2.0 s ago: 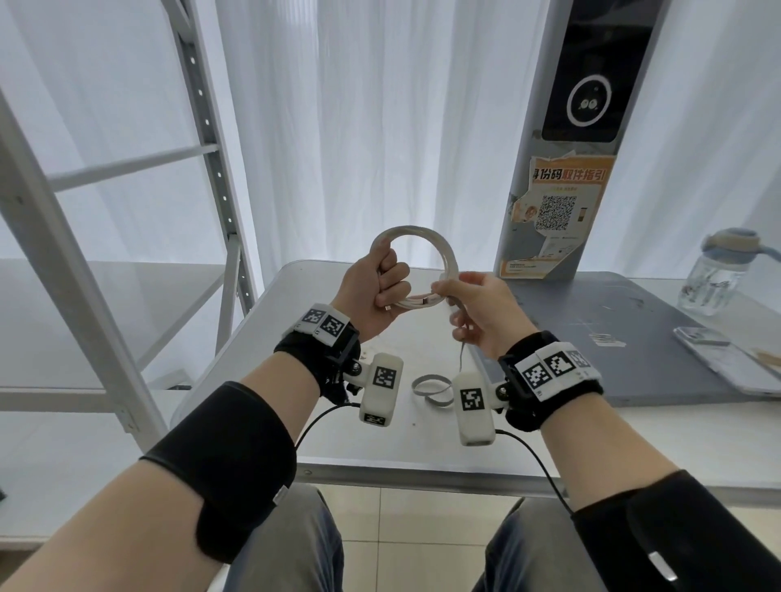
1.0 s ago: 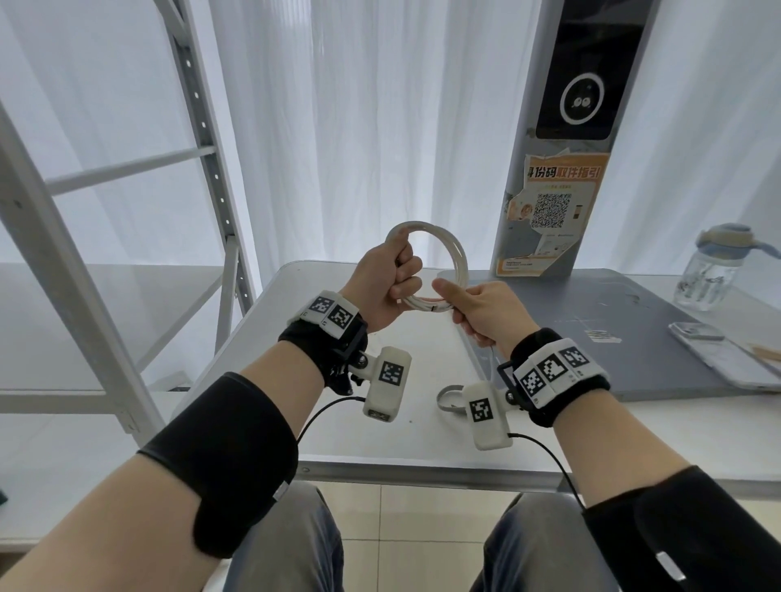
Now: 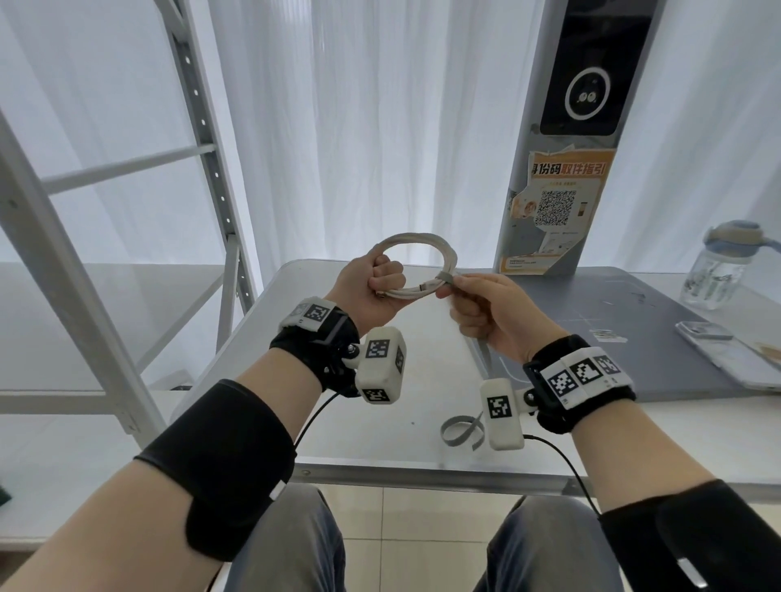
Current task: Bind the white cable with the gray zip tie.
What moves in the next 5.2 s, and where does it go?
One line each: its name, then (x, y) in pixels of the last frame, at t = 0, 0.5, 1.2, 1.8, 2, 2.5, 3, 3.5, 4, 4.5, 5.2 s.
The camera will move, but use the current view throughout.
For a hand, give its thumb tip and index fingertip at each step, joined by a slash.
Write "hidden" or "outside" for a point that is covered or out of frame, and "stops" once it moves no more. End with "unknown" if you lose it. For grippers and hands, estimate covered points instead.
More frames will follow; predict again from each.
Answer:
coiled white cable: (415, 264) (414, 261) (429, 285) (421, 292) (412, 292) (404, 295) (389, 282) (400, 273) (411, 271) (415, 276) (411, 280)
gray strap tie: (471, 421) (450, 379) (451, 360) (448, 347) (424, 300) (412, 304) (401, 295) (405, 292) (413, 295) (412, 312) (407, 301)
left hand: (386, 248)/(377, 263) (387, 253)/(378, 266) (406, 268)/(397, 275) (397, 272)/(389, 281) (387, 275)/(384, 279) (383, 278)/(380, 282) (368, 275)/(365, 277) (369, 258)/(364, 270) (384, 273)/(379, 274) (393, 273)/(385, 283) (392, 276)/(385, 286)
right hand: (454, 281)/(441, 297) (446, 271)/(438, 297) (428, 297)/(425, 309) (437, 303)/(444, 301) (455, 302)/(450, 294) (413, 309)/(414, 307) (420, 292)/(413, 296) (418, 309)/(415, 302) (421, 302)/(418, 300) (415, 299)/(423, 302) (411, 297)/(435, 317)

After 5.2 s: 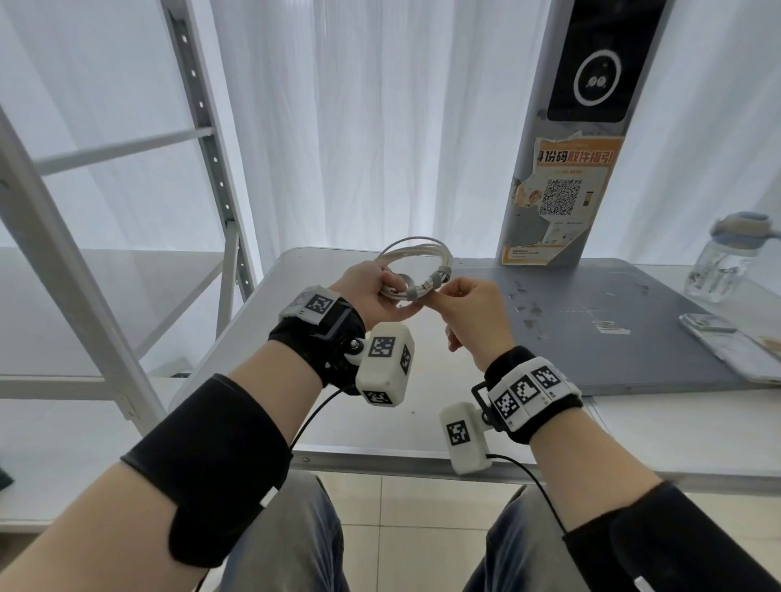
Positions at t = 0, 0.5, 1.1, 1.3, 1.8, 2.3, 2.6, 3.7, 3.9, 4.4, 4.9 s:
coiled white cable: (414, 267) (409, 274) (409, 285) (404, 285) (384, 271) (397, 289) (401, 297) (413, 305) (414, 305) (406, 295) (409, 302)
gray strap tie: (409, 289) (405, 297) (414, 312) (413, 289) (416, 359) (386, 338) (400, 373) (410, 347) (413, 323) (410, 311) (417, 296)
left hand: (393, 264)/(387, 273) (388, 281)/(403, 278) (389, 278)/(401, 283) (388, 287)/(401, 268) (363, 270)/(368, 271) (378, 273)/(383, 287) (389, 277)/(388, 290) (398, 277)/(396, 290) (398, 280)/(396, 294) (386, 273)/(388, 285) (395, 282)/(398, 292)
right hand: (413, 285)/(437, 305) (445, 298)/(444, 298) (415, 293)/(409, 296) (427, 291)/(420, 291) (457, 321)/(429, 325) (397, 315)/(405, 326) (404, 322)/(405, 329) (430, 335)/(432, 344) (422, 328)/(426, 332) (416, 293)/(420, 298) (416, 259)/(421, 273)

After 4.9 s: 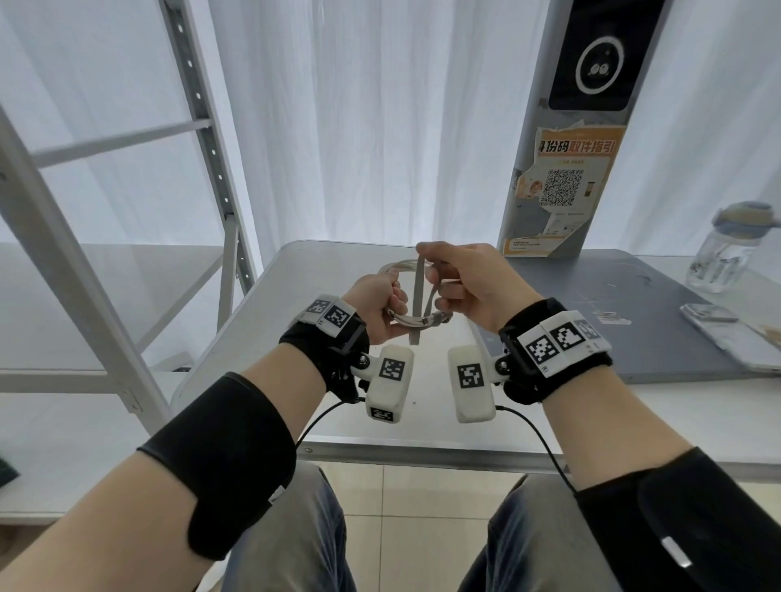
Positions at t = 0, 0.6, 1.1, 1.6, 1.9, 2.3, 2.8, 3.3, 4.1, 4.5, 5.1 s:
coiled white cable: (410, 293) (396, 290) (383, 279) (367, 272) (379, 269) (389, 264) (412, 260) (409, 263) (397, 272) (376, 280) (363, 278)
gray strap tie: (419, 287) (418, 283) (407, 285) (433, 319) (425, 333) (423, 345) (422, 331) (434, 308) (457, 284) (449, 279) (358, 284)
left hand: (396, 273)/(399, 283) (376, 283)/(387, 285) (368, 270)/(384, 275) (346, 261)/(358, 274) (354, 256)/(369, 273) (365, 282)/(367, 276) (383, 259)/(385, 262) (378, 280)/(389, 268) (374, 277)/(383, 276) (353, 282)/(366, 282) (334, 264)/(354, 282)
right hand: (417, 249)/(422, 263) (431, 255)/(423, 259) (420, 259)/(421, 269) (434, 273)/(434, 289) (403, 288)/(398, 308) (393, 309)/(388, 322) (397, 297)/(410, 304) (392, 291)/(431, 285) (420, 304)/(441, 264) (471, 275)/(442, 252) (435, 275)/(418, 280)

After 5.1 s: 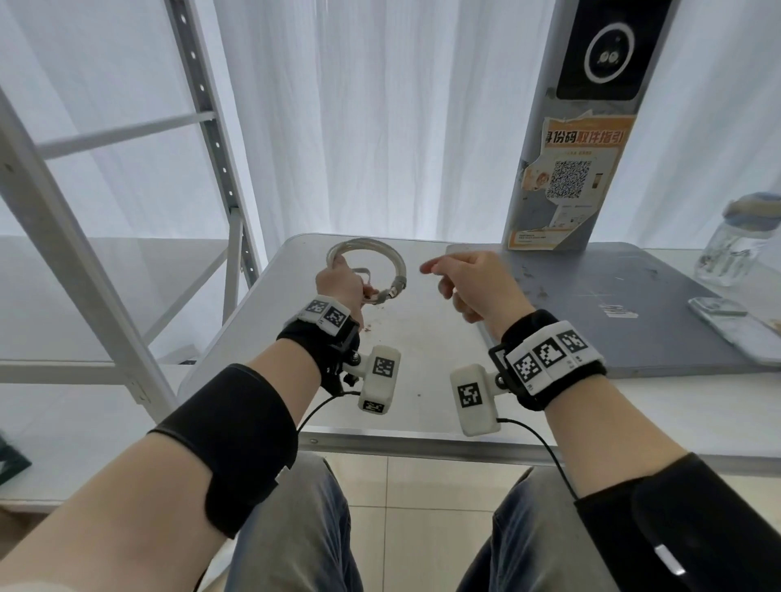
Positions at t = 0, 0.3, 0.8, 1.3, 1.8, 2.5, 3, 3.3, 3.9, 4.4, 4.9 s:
coiled white cable: (367, 270) (413, 263) (429, 273) (423, 276) (414, 281) (409, 292) (421, 302) (427, 284) (415, 297) (404, 308) (406, 317)
gray strap tie: (362, 276) (400, 276) (425, 264) (433, 267) (418, 276) (386, 268) (370, 263) (389, 252) (430, 248) (394, 260) (382, 281)
left hand: (338, 256)/(358, 274) (385, 240)/(398, 274) (408, 244)/(414, 273) (405, 253)/(412, 280) (400, 273)/(412, 283) (392, 301)/(397, 287) (395, 265)/(394, 271) (410, 240)/(427, 251) (418, 254)/(427, 266) (413, 272)/(416, 276) (415, 275)/(415, 287)
right hand: (440, 266)/(423, 272) (422, 274)/(415, 292) (432, 275)/(427, 289) (431, 279)/(426, 284) (423, 284)/(422, 289) (397, 310)/(397, 312) (412, 297)/(402, 280) (436, 270)/(429, 251) (443, 261)/(442, 260) (419, 290)/(419, 286) (411, 296)/(417, 292)

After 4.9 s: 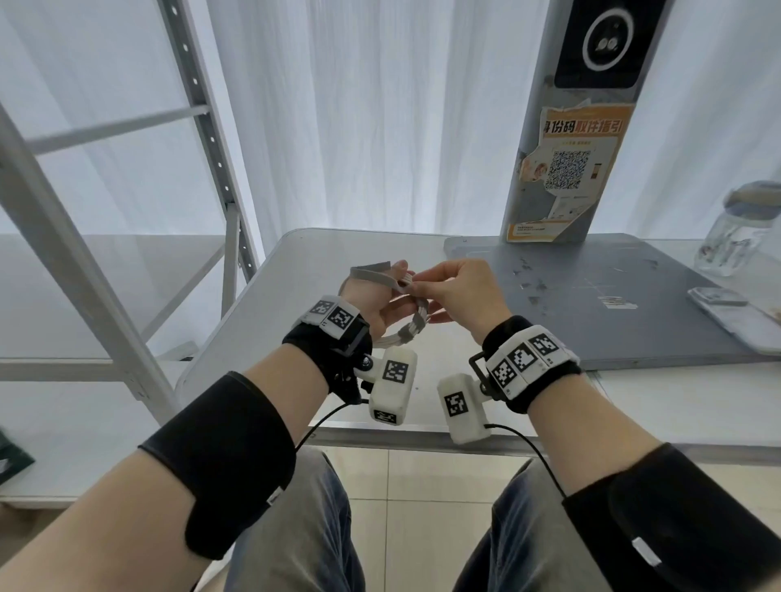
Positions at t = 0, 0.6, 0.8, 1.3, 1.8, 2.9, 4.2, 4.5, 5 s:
coiled white cable: (403, 310) (424, 300) (435, 292) (427, 294) (424, 301) (439, 286) (441, 289) (439, 297) (432, 305)
gray strap tie: (378, 275) (397, 259) (411, 260) (421, 252) (420, 253) (450, 235) (431, 268) (420, 282) (412, 270)
left hand: (412, 268)/(412, 280) (410, 294)/(431, 280) (414, 283)/(430, 279) (427, 264)/(442, 273) (426, 262)/(431, 256) (415, 252)/(434, 260) (416, 271)/(445, 271) (420, 243)/(436, 267) (412, 267)/(420, 266)
right hand: (408, 289)/(413, 285) (427, 277)/(449, 263) (451, 273)/(468, 257) (429, 263)/(441, 258) (412, 274)/(430, 273) (444, 259)/(454, 257) (448, 251)/(456, 254) (436, 259)/(443, 260) (414, 276)/(421, 273)

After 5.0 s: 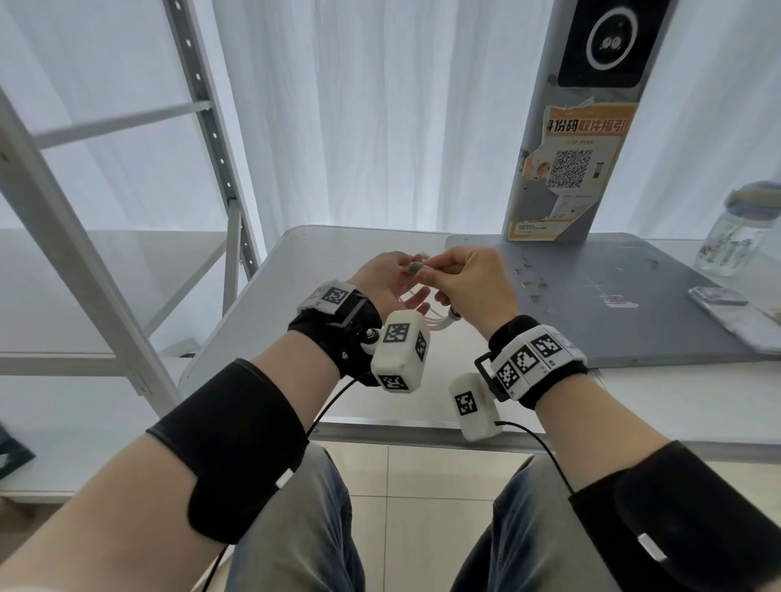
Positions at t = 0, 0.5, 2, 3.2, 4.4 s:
coiled white cable: (436, 302) (426, 288) (430, 293) (419, 284) (408, 238)
gray strap tie: (416, 267) (378, 240) (419, 263) (399, 246) (405, 212)
left hand: (416, 264)/(424, 263) (396, 237)/(409, 256) (419, 261)/(422, 271) (403, 250)/(416, 252) (404, 217)/(408, 218)
right hand: (417, 273)/(424, 270) (417, 270)/(420, 264) (436, 256)/(439, 264) (416, 258)/(421, 261) (414, 212)/(417, 218)

